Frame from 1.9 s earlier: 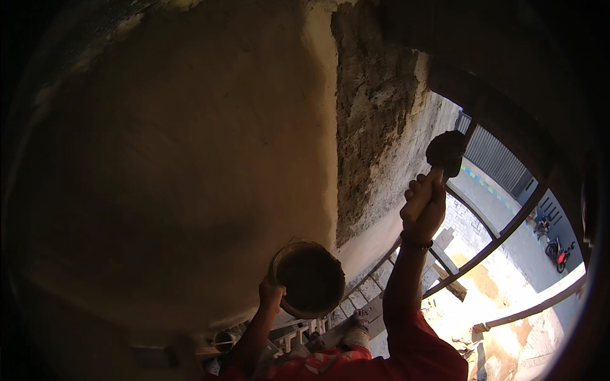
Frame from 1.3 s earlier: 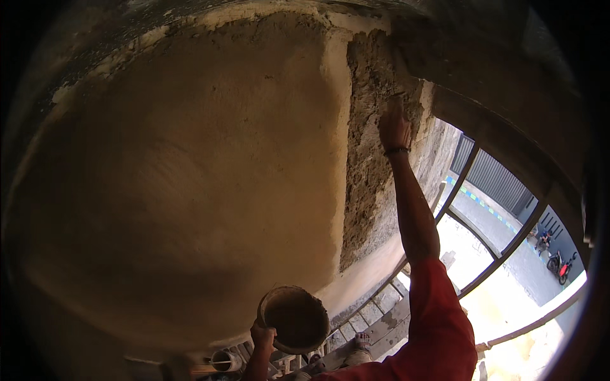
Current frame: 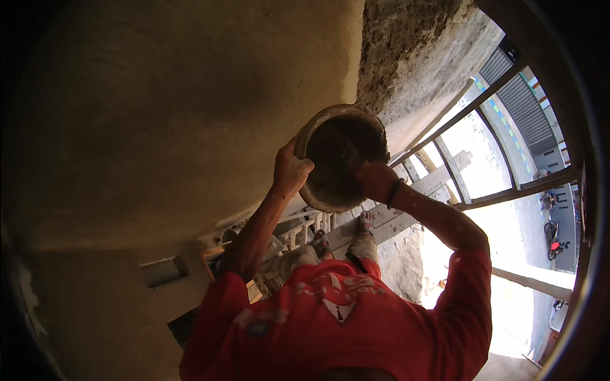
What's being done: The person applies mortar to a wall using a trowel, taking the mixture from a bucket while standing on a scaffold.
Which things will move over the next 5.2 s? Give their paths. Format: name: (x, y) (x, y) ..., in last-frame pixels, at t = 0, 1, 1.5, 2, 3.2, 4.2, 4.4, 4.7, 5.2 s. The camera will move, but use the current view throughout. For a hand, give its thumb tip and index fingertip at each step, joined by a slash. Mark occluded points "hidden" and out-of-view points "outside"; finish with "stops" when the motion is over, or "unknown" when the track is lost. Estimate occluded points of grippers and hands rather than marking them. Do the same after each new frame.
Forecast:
round mortar bucket: (341, 158) (346, 175) (328, 153) (317, 171) (314, 188) (304, 194) (305, 194) (300, 202) (290, 214)
wooden-handled trowel: (355, 161) (351, 203) (375, 161) (540, 98) outside hidden hidden hidden outside
left hand: (307, 165)/(310, 136) (322, 173)/(322, 150) (300, 165)/(294, 142) (291, 183)/(283, 159) (291, 202)/(283, 184) (282, 209)/(272, 193) (283, 210)/(274, 193) (279, 215)/(270, 198) (272, 226)/(261, 208)
right hand: (363, 180)/(353, 167) (358, 203)/(350, 205) (392, 175)/(379, 172) (532, 94)/(527, 83) outside unknown

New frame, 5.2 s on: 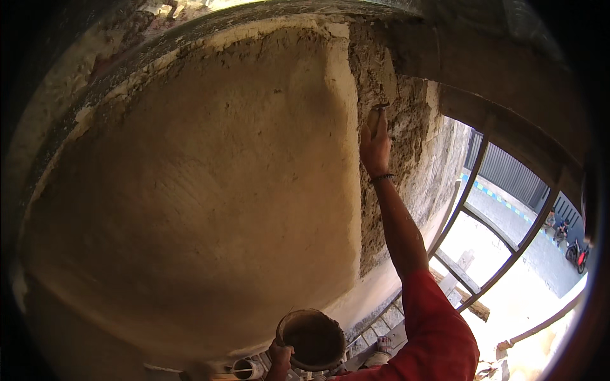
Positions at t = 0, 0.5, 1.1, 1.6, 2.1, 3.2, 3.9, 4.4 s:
round mortar bucket: (311, 340) (326, 318) (360, 285) (371, 290) (358, 288) (310, 323) (308, 330) (309, 331)
wooden-handled trowel: (382, 102) (374, 284) (378, 295) (376, 311) (368, 309) (362, 152) (373, 184) (368, 153)
left hand: (294, 351)/(283, 336) (307, 328)/(301, 312) (333, 290)/(335, 272) (347, 294)/(351, 273) (336, 294)/(333, 276) (289, 334)/(281, 324) (287, 342)/(276, 330) (288, 344)/(279, 330)
right hand: (367, 127)/(381, 111) (385, 299)/(381, 289) (396, 303)/(386, 298) (383, 314)/(381, 317) (382, 310)/(372, 315) (348, 170)/(363, 163) (363, 188)/(362, 187) (359, 155)/(357, 153)

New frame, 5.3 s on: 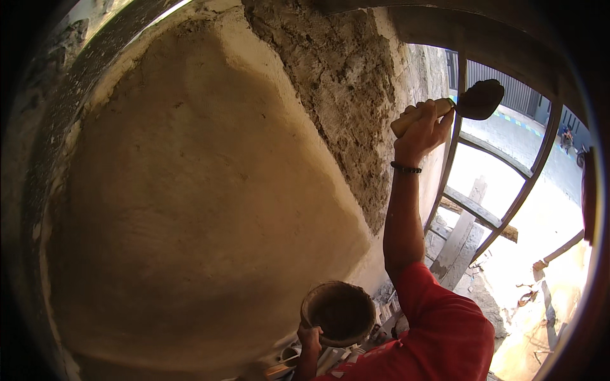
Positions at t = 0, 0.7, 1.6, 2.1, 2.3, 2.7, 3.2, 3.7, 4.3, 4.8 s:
round mortar bucket: (338, 313) (349, 295) (385, 243) (391, 240) (397, 238) (396, 240) (391, 220) (399, 203) (392, 195) (376, 229)
wooden-handled trowel: (457, 107) (346, 186) (392, 230) (408, 245) (407, 255) (401, 265) (406, 233) (415, 222) (415, 200) (449, 83)
left hand: (320, 330)/(309, 318) (333, 314)/(322, 306) (361, 264)/(357, 241) (368, 256)/(364, 231) (375, 251)/(373, 226) (373, 253)/(371, 233) (369, 238)/(362, 222) (380, 225)/(366, 207) (375, 216)/(362, 199) (360, 253)/(345, 240)
right hand: (428, 102)/(436, 98) (354, 227)/(350, 206) (410, 250)/(402, 237) (426, 253)/(427, 253) (419, 259)/(420, 262) (414, 262)/(407, 268) (422, 241)/(412, 243) (428, 232)/(420, 235) (427, 208)/(418, 210) (442, 90)/(437, 89)

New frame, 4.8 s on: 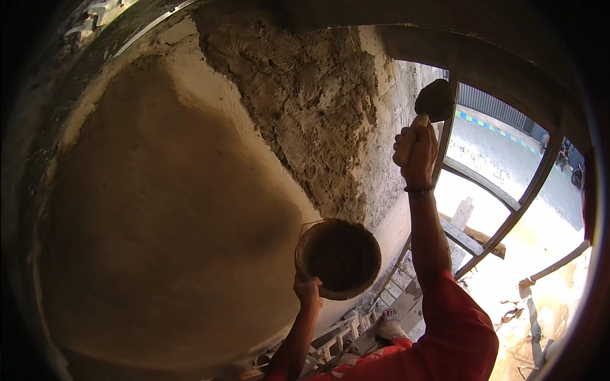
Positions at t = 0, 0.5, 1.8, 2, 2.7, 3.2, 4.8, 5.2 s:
round mortar bucket: (338, 259) (334, 286) (333, 297) (325, 302) (315, 316) (330, 309) (315, 329) (318, 329)
wooden-handled trowel: (427, 115) (312, 78) (319, 106) (328, 105) (307, 72) (365, 89) (405, 133) (269, 195)
left hand: (319, 282)/(306, 267) (318, 306)/(307, 296) (317, 317)/(306, 306) (311, 321)/(302, 310) (299, 333)/(288, 323) (311, 327)/(302, 316) (296, 347)/(287, 333) (299, 344)/(291, 330)
right hand: (417, 124)/(412, 122) (294, 106)/(309, 87) (314, 118)/(309, 113) (333, 118)/(324, 115) (289, 92)/(308, 83) (355, 104)/(354, 97) (344, 128)/(377, 125) (259, 234)/(271, 208)

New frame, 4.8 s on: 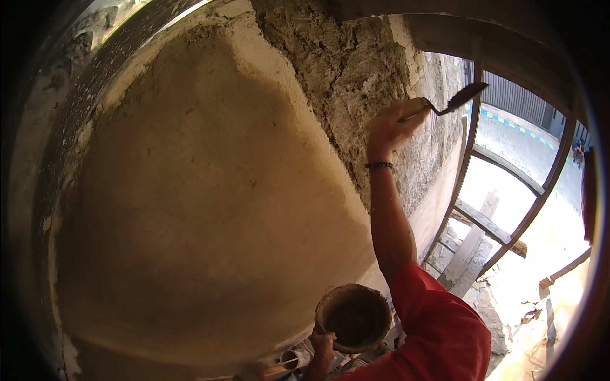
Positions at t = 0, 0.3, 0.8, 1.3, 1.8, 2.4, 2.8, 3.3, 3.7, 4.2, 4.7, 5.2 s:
round mortar bucket: (354, 318) (358, 317) (369, 287) (387, 263) (407, 254) (431, 243) (431, 235) (420, 221) (411, 221) (382, 260) (361, 296) (371, 272)
wooden-handled trowel: (442, 109) (319, 171) (395, 267) (397, 253) (421, 241) (439, 257) (426, 256) (430, 237) (434, 224) (459, 168) (376, 145) (407, 237)
left hand: (335, 337)/(325, 323) (339, 333)/(329, 320) (350, 302)/(345, 286) (362, 281)/(359, 257) (383, 265)/(385, 246) (409, 250)/(408, 223) (409, 246)/(405, 223) (401, 240)/(393, 220) (393, 238)/(382, 222) (365, 279)/(355, 267) (349, 314)/(335, 305) (356, 292)/(345, 281)
right hand: (390, 104)/(417, 103) (309, 210)/(320, 185) (407, 287)/(402, 279) (416, 272)/(410, 256) (427, 262)/(430, 255) (449, 257)/(453, 266) (436, 255)/(432, 265) (444, 244)/(435, 249) (445, 230)/(436, 232) (458, 177)/(452, 177) (369, 164)/(376, 155) (416, 254)/(413, 246)

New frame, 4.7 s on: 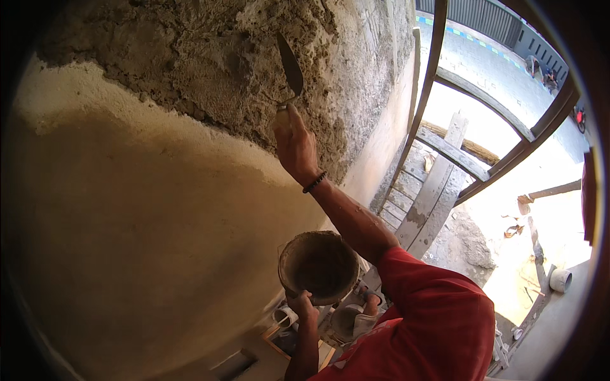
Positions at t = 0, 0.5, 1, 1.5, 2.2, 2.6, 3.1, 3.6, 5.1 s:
round mortar bucket: (318, 268) (321, 248) (309, 237) (309, 248) (299, 260) (299, 264) (279, 269) (277, 266) (281, 288)
wooden-handled trowel: (291, 91) (357, 212) (353, 235) (330, 234) (339, 249) (335, 270) (323, 254) (309, 258) (328, 269)
left hand: (308, 293)/(292, 283) (308, 275)/(293, 261) (293, 268)/(277, 247) (285, 277)/(269, 250) (281, 283)/(264, 262) (277, 287)/(260, 267) (269, 295)/(246, 275) (268, 294)/(245, 276) (271, 307)/(243, 291)
right hand: (284, 123)/(294, 105) (370, 235)/(366, 224) (368, 247)/(367, 239) (361, 250)/(343, 235) (363, 261)/(350, 248) (356, 273)/(346, 262) (344, 265)/(334, 254) (337, 267)/(314, 254) (333, 267)/(339, 265)

